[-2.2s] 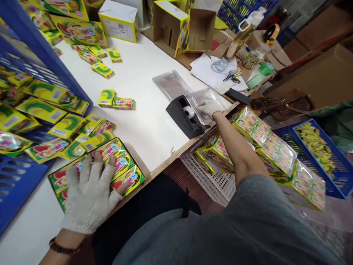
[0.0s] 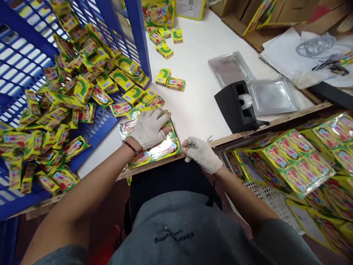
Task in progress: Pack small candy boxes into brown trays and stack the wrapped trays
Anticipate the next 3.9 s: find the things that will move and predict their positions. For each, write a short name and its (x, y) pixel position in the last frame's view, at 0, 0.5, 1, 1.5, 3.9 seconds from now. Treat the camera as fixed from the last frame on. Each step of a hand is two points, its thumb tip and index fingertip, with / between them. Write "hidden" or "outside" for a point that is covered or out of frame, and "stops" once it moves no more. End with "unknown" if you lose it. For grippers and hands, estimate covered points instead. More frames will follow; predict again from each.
clear plastic tray lid: (149, 138) (154, 137) (154, 140) (157, 137) (154, 140)
strip of clear tape: hidden hidden hidden (261, 124) (151, 153)
left hand: (169, 128)/(169, 116) (175, 138)/(173, 120) (174, 135)/(170, 117) (175, 134)/(171, 117) (156, 149)/(147, 153)
right hand: (179, 151)/(184, 147) (196, 146)/(198, 149) (256, 115)/(260, 119) (265, 131)/(272, 137) (164, 156)/(150, 147)

